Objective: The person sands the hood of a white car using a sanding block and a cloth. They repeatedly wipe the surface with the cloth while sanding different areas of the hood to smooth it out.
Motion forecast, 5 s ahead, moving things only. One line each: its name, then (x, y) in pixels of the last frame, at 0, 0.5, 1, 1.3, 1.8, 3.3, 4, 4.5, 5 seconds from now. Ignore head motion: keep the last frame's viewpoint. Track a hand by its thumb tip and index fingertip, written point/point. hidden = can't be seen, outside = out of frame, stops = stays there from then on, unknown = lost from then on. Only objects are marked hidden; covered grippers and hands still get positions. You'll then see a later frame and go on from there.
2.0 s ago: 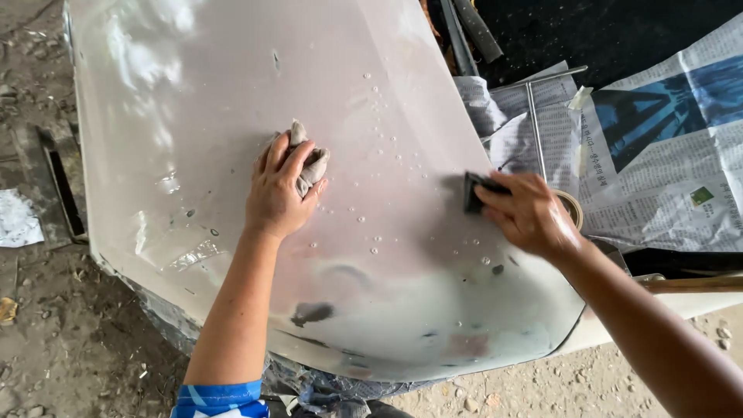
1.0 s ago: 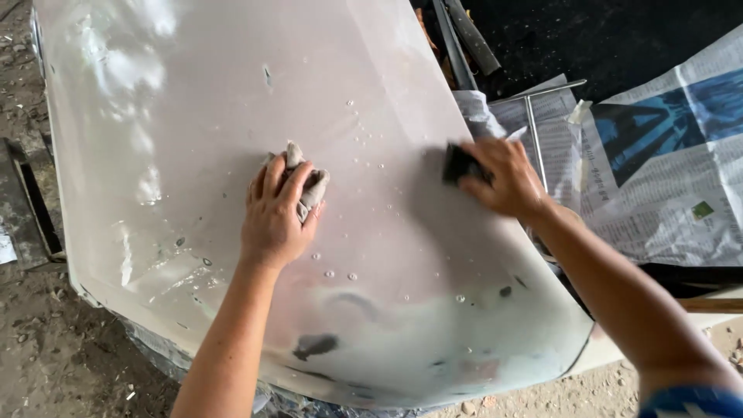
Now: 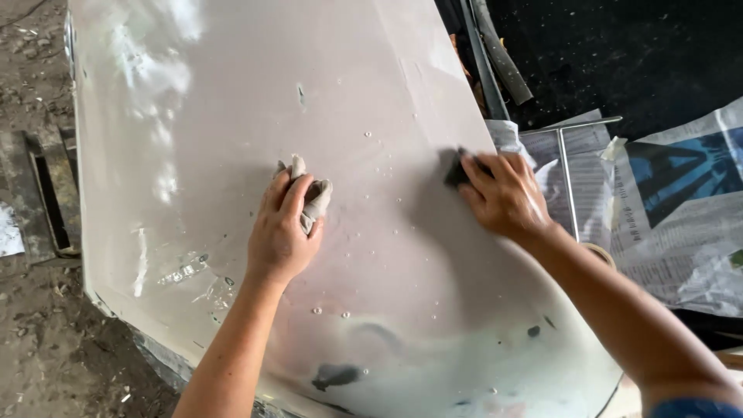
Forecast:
black sanding block with sandpaper: (464, 170) (455, 150) (465, 144) (446, 78) (454, 68) (430, 79) (458, 143) (448, 125) (452, 126)
right hand: (461, 181)/(460, 149) (458, 162)/(460, 130) (467, 158)/(469, 128) (449, 101)/(456, 75) (459, 98)/(466, 69) (440, 103)/(433, 80) (448, 154)/(444, 127) (443, 139)/(438, 112) (444, 143)/(440, 116)

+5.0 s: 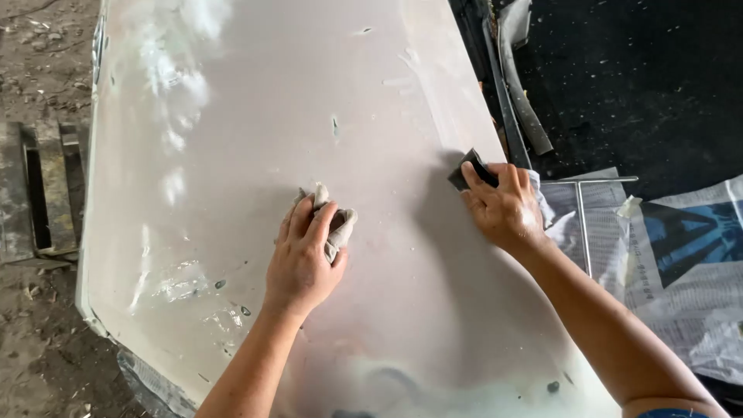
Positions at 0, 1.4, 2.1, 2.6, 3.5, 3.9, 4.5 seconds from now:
black sanding block with sandpaper: (472, 172) (428, 87) (453, 164) (459, 160) (429, 107) (445, 69) (467, 111)
right hand: (463, 186)/(462, 161) (439, 112)/(436, 90) (462, 175)/(457, 146) (466, 169)/(460, 140) (436, 128)/(441, 97) (448, 94)/(452, 72) (476, 133)/(480, 107)

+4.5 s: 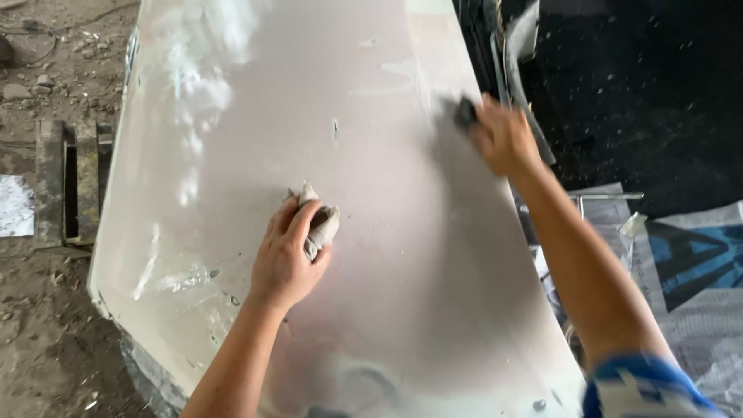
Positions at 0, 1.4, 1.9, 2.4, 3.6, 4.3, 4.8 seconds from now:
crumpled gray cloth: (313, 221) (308, 218) (308, 215) (307, 217) (302, 211) (548, 388) (444, 108)
black sanding block with sandpaper: (469, 114) (461, 81) (472, 103) (439, 89) (466, 195) outside outside
left hand: (325, 240)/(316, 201) (321, 240)/(312, 200) (322, 239)/(312, 200) (321, 239)/(312, 201) (325, 233)/(311, 195) (565, 395)/(555, 369) (473, 116)/(461, 106)
right hand: (478, 136)/(482, 111) (461, 109)/(471, 86) (467, 128)/(479, 106) (437, 111)/(441, 83) (468, 213)/(461, 188) outside unknown

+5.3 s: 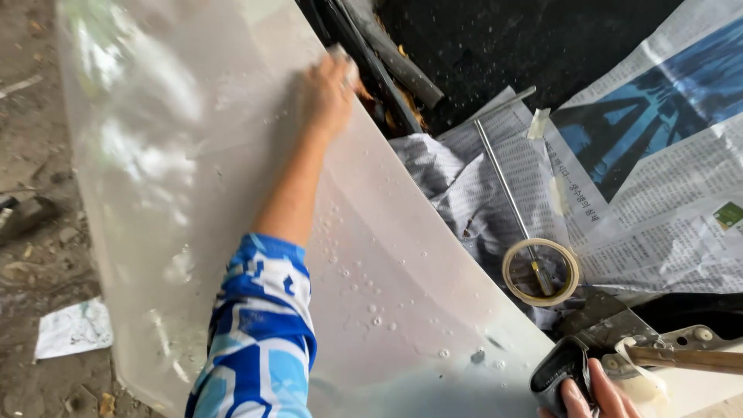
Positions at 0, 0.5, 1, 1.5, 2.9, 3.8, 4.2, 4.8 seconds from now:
crumpled gray cloth: (339, 65) (464, 326) (289, 326) (260, 322) stops
black sanding block with sandpaper: (562, 376) (594, 416) outside outside (529, 306) (498, 270) (499, 260) (532, 337)
left hand: (356, 87)/(349, 63) (455, 340)/(469, 305) (369, 357)/(338, 289) (496, 314)/(445, 243) (450, 310)/(429, 250) (442, 304)/(420, 244) (441, 303)/(420, 243) (448, 309)/(434, 247)
right hand: (550, 386)/(573, 366) outside outside outside (519, 335)/(512, 308) (503, 313)/(490, 284) (506, 295)/(490, 276) (531, 353)/(507, 329)

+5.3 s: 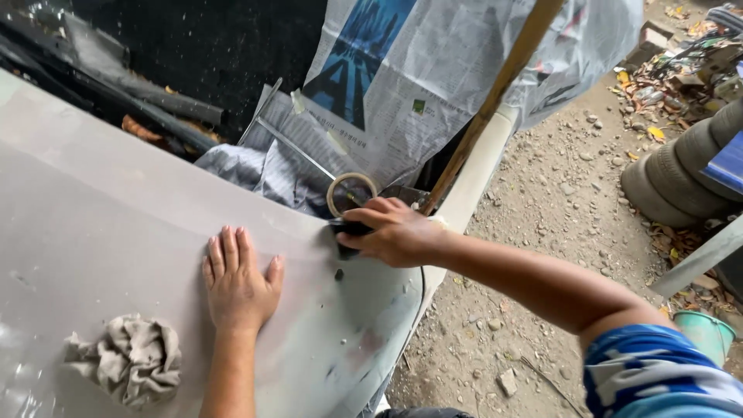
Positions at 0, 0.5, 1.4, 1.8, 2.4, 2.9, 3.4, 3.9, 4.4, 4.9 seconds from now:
black sanding block with sandpaper: (351, 236) (378, 242) (425, 246) (390, 278) (262, 308) (271, 311) (297, 303) (303, 298) (296, 294) (290, 298)
left hand: (279, 260)/(238, 228) (273, 255)/(219, 233) (339, 266)/(282, 243) (376, 324)/(339, 289) (291, 310)/(248, 298) (277, 296)/(250, 267) (296, 305)/(254, 280) (271, 291)/(254, 270) (309, 307)/(261, 292) (305, 296)/(266, 292)
right hand: (350, 253)/(327, 241) (380, 266)/(357, 251) (429, 258)/(418, 229) (405, 294)/(394, 267) (332, 297)/(319, 271) (364, 270)/(354, 248) (328, 310)/(308, 275) (342, 319)/(321, 306) (342, 326)/(323, 313) (348, 332)/(319, 317)

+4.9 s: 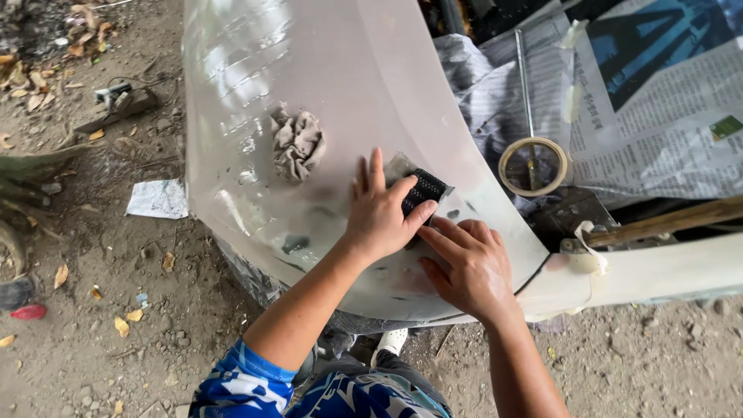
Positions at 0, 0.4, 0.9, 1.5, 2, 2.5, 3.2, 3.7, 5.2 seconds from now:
black sanding block with sandpaper: (419, 195) (420, 182) (408, 152) (432, 171) (430, 168) (409, 133) (405, 142) (483, 225) (412, 184)
left hand: (430, 207)/(411, 177) (428, 204)/(422, 171) (425, 182)/(427, 157) (439, 186)/(438, 157) (434, 182)/(432, 157) (428, 166)/(428, 141) (439, 169)/(429, 158) (477, 211)/(465, 197) (434, 210)/(425, 189)
right hand: (428, 261)/(422, 227) (424, 268)/(420, 228) (498, 234)/(507, 211) (511, 224)/(515, 206) (513, 223)/(517, 207) (514, 222)/(520, 207) (535, 225)/(533, 201) (542, 225)/(536, 201) (545, 228)/(542, 205)

